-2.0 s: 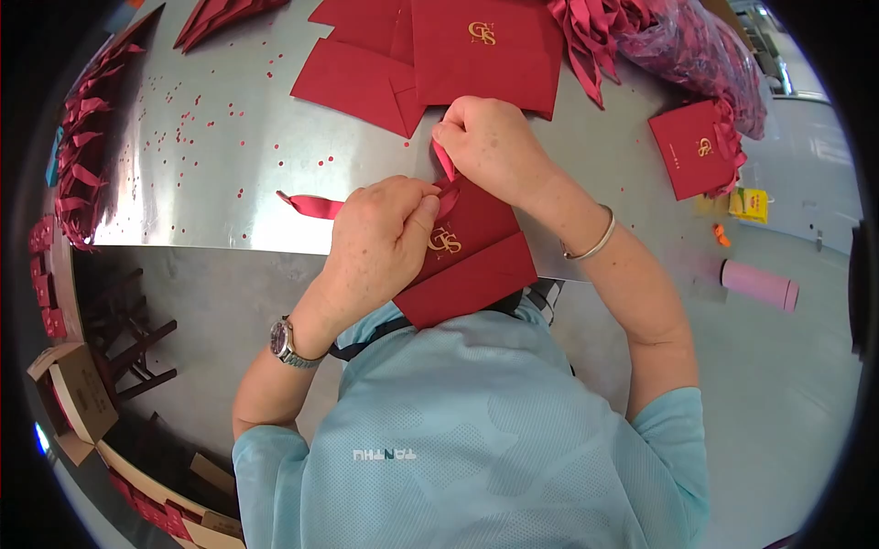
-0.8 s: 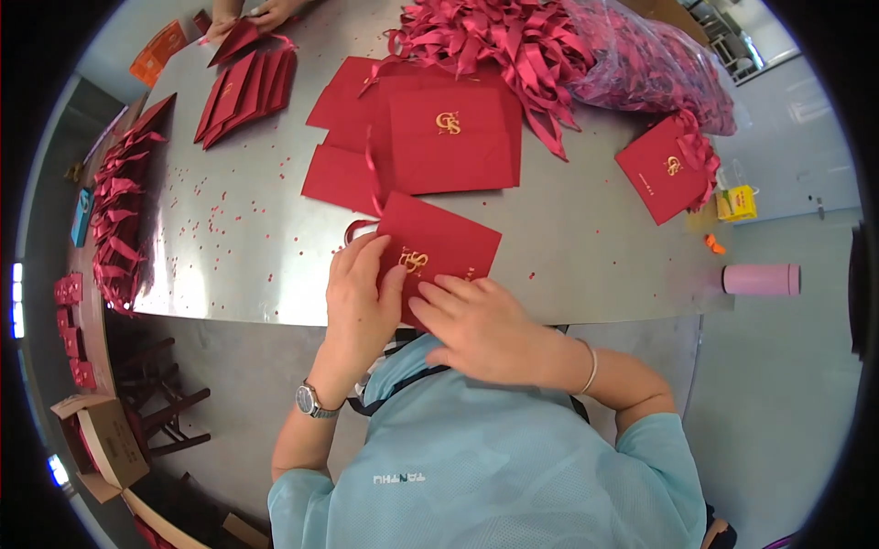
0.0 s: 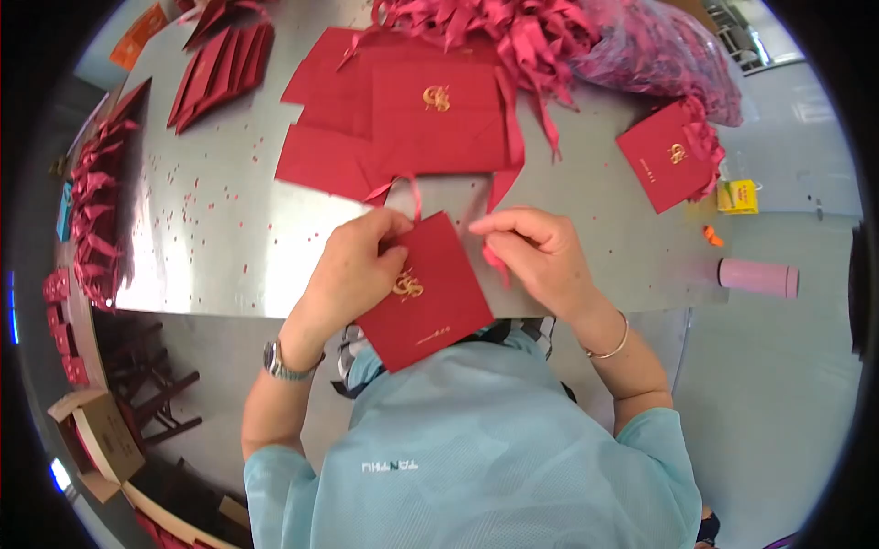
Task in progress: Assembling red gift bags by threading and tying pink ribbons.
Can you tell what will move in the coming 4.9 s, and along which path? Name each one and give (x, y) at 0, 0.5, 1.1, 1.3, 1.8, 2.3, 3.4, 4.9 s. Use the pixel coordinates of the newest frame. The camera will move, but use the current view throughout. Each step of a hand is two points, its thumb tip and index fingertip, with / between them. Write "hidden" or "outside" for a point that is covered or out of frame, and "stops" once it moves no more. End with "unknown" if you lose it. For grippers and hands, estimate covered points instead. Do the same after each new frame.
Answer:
red gift bag with gold logo: (422, 291) (408, 303) (409, 304) (408, 304) (412, 312) (411, 316) (418, 314) (423, 297)
pink satin ribbon: (409, 189) (402, 196) (402, 196) (401, 197) (397, 202) (388, 206) (425, 206) (411, 197)
pink satin ribbon: (508, 178) (480, 199) (497, 207) (496, 207) (500, 201) (491, 203) (444, 261) (478, 264)
left hand: (397, 251)/(403, 227) (397, 257)/(402, 242) (397, 260)/(404, 246) (396, 262)/(405, 248) (393, 267)/(402, 255) (396, 275)/(402, 259) (360, 279)/(357, 266) (365, 289)/(368, 282)
right hand: (491, 236)/(469, 221) (422, 268)/(430, 258) (422, 261)/(431, 258) (419, 257)/(432, 258) (422, 263)/(428, 256) (413, 264)/(416, 244) (442, 276)/(437, 248) (559, 380)/(554, 367)

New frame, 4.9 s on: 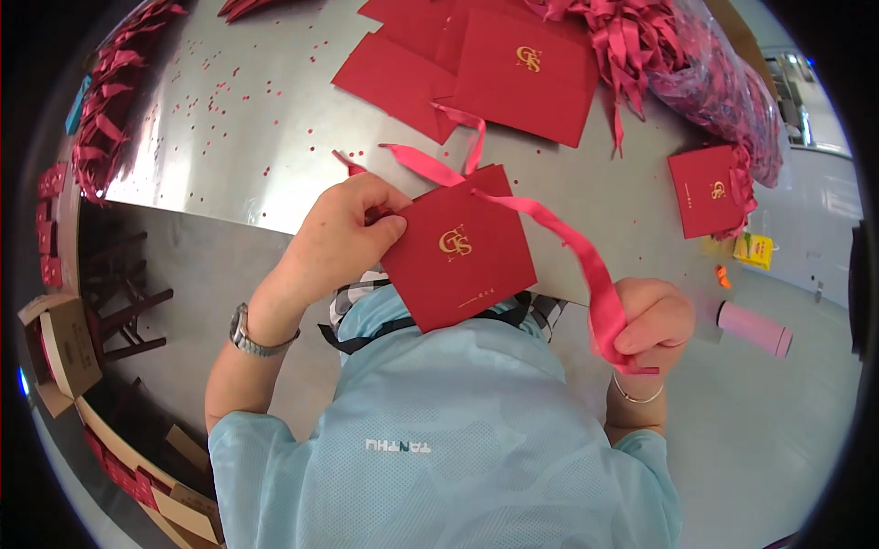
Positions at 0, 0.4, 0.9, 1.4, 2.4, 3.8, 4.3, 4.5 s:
red gift bag with gold logo: (459, 248) (441, 252) (423, 250) (424, 250) (441, 194) (443, 228) (453, 214) (444, 214)
pink satin ribbon: (475, 141) (470, 144) (446, 134) (443, 138) (397, 105) (444, 110) (430, 105) (429, 106)
pink satin ribbon: (549, 222) (479, 201) (467, 199) (463, 200) (443, 149) (476, 172) (472, 156) (470, 155)
left hand: (398, 224)/(402, 217) (388, 240)/(396, 227) (381, 253)/(386, 243) (370, 264)/(381, 252) (378, 234)/(379, 219) (382, 221)/(388, 219) (384, 214)/(389, 205) (381, 214)/(385, 212)
right hand: (604, 362)/(604, 348) (443, 252)/(440, 233) (418, 250)/(424, 245) (399, 250)/(399, 245) (402, 216)/(404, 191) (412, 222)/(419, 212) (407, 203)/(403, 186) (398, 210)/(408, 195)

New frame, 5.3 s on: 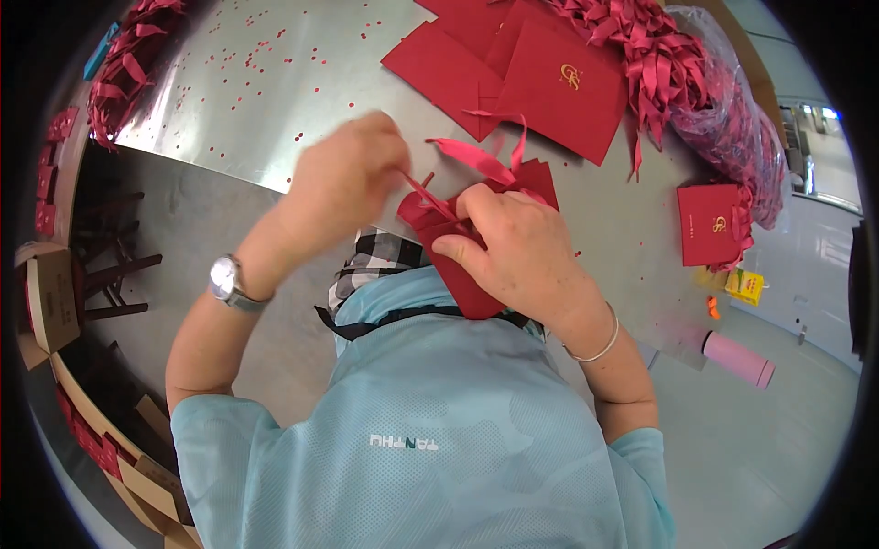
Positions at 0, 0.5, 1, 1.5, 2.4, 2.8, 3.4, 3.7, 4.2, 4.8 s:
red gift bag with gold logo: (481, 236) (491, 236) (484, 231) (484, 234) (492, 240) (488, 240) (506, 243) (510, 251) (564, 288) (551, 289)
pink satin ribbon: (519, 140) (519, 140) (519, 140) (519, 140) (519, 140) (519, 140) (528, 145) (546, 154) (577, 258) (531, 234)
pink satin ribbon: (450, 215) (497, 228) (463, 208) (484, 206) (482, 196) (469, 198) (481, 204) (495, 209) (560, 260) (554, 271)
left hand: (391, 175)/(397, 170) (377, 159)/(377, 157) (362, 99)/(364, 96) (438, 132)/(464, 122) (458, 204)/(454, 197) (441, 212)/(434, 208) (448, 211)/(447, 193) (456, 212)/(455, 195) (519, 285)/(536, 274) (522, 280)/(538, 272)
right hand: (446, 249)/(467, 220) (528, 230)/(562, 192) (500, 252)/(540, 198) (498, 256)/(537, 200) (501, 262)/(537, 207) (500, 261)/(532, 210) (523, 260)/(582, 231) (534, 266)/(579, 238) (510, 203)/(529, 227) (501, 225)/(507, 241)

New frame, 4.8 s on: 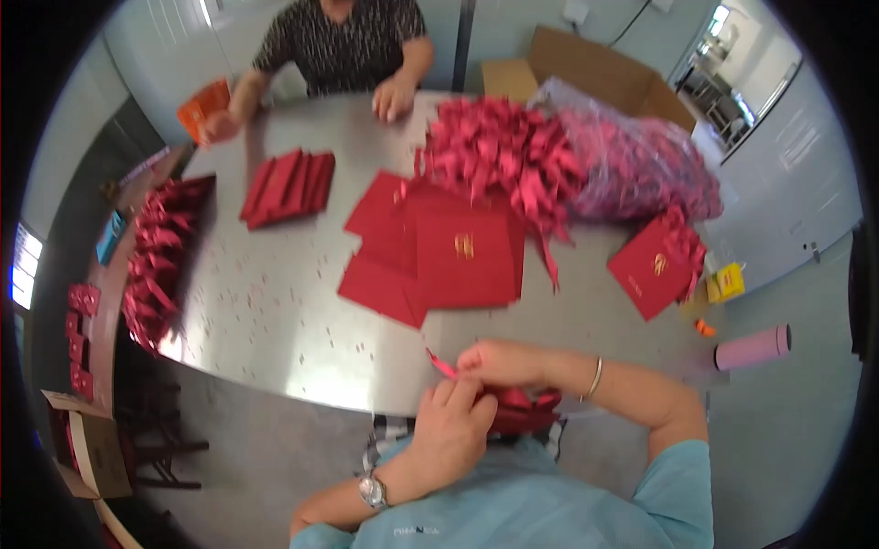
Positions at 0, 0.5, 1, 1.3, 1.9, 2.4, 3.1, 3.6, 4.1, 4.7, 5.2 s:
red gift bag with gold logo: (511, 412) (503, 414) (496, 406) (489, 411) (487, 406) (484, 408) (490, 411) (487, 413) (486, 407) stops
pink satin ribbon: (474, 382) (464, 370) (451, 374) (441, 376) (433, 358) (432, 367) (438, 366) (431, 360) (444, 361) (444, 365) (512, 349)
pink satin ribbon: (508, 398) (499, 400) (482, 394) (476, 402) (481, 393) (476, 395) (484, 401) (471, 391) (478, 392) (485, 387) (478, 387)
left hand: (480, 416)/(488, 406) (476, 404)/(482, 396) (462, 405)/(466, 387) (460, 408)/(453, 398) (454, 397)/(457, 383) (447, 404)/(444, 396) (456, 411)/(454, 406) (446, 395)/(446, 392) (448, 401)/(449, 393) (460, 404)/(451, 398) (453, 395)/(447, 393)
right hand: (458, 381)/(469, 389) (448, 360)/(461, 365) (449, 368)/(470, 386) (435, 372)/(453, 386) (441, 369)/(450, 366) (433, 378)/(460, 386) (451, 391)/(473, 394) (446, 375)/(465, 375) (462, 340)/(480, 344) (490, 340)/(499, 346) (529, 307)/(531, 300)

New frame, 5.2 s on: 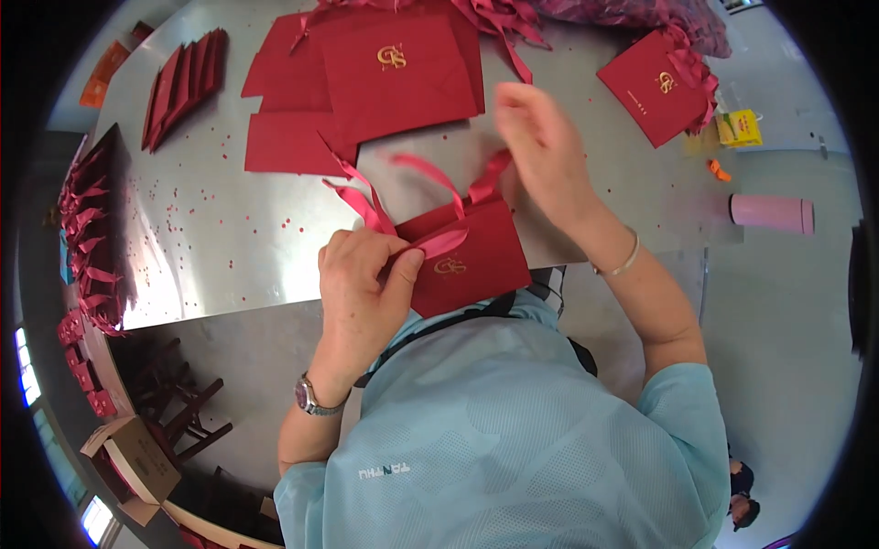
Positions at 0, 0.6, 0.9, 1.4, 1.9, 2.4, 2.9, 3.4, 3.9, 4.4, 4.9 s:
red gift bag with gold logo: (456, 258) (487, 259) (672, 104) (635, 95) (649, 94) stops
pink satin ribbon: (486, 181) (502, 202) hidden hidden hidden hidden hidden hidden hidden hidden hidden
pink satin ribbon: (439, 242) (489, 227) (709, 79) (667, 74) (675, 73) stops
red gift bag with gold logo: (396, 74) (396, 74) (396, 74) (396, 74) (398, 75) (416, 156) (418, 182) (430, 225) (420, 246) (437, 254) (419, 262)
pink satin ribbon: hidden (519, 63) (519, 63) (519, 63) (519, 63) (519, 63) (520, 62) (509, 129) (508, 139) (506, 132) (501, 141)
left hand: (416, 255)/(407, 254) (427, 243)/(399, 174) (403, 194)/(390, 157) (390, 230)/(391, 209) (422, 245)/(430, 227) (394, 243)/(398, 222) (402, 165)/(390, 124) (417, 202)/(404, 175) (411, 217)/(423, 202) (422, 222)/(430, 208) (405, 205)/(416, 195)
right hand: (502, 123)/(503, 114) (528, 270)/(523, 251) (693, 141)/(691, 126) (655, 126)/(678, 124) (469, 96)/(488, 59) (475, 176)/(480, 137) (542, 108)/(536, 101) (466, 201)/(467, 191) (444, 205)/(449, 203) (446, 204)/(454, 201) (429, 216)/(439, 192)

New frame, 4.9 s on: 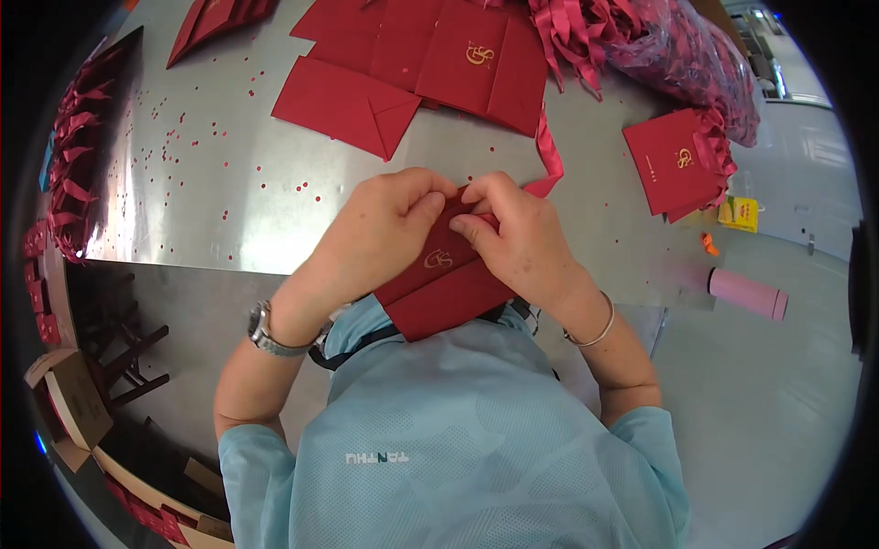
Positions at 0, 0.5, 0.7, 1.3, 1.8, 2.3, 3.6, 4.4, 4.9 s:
red gift bag with gold logo: (444, 266) (446, 273) (449, 273) (457, 276) (453, 264) (419, 251) (417, 251) (422, 264) (408, 265)
pink satin ribbon: (549, 172) (542, 182) (494, 223) (487, 222) (478, 227) (465, 207) (469, 210) (450, 208) (456, 209)
left hand: (438, 204)/(448, 196) (440, 207)/(449, 196) (406, 176)/(407, 176) (400, 243)/(397, 233) (374, 261)/(375, 248) (341, 261)/(335, 255) (341, 250)/(337, 236) (372, 282)/(376, 269) (361, 265)/(370, 255)
right hand: (456, 221)/(473, 200) (460, 241)/(479, 212) (465, 243)/(483, 207) (478, 237)/(485, 204) (554, 210)/(535, 193) (570, 217)/(560, 231) (563, 271)/(555, 268) (406, 275)/(407, 263) (403, 271)/(404, 262)

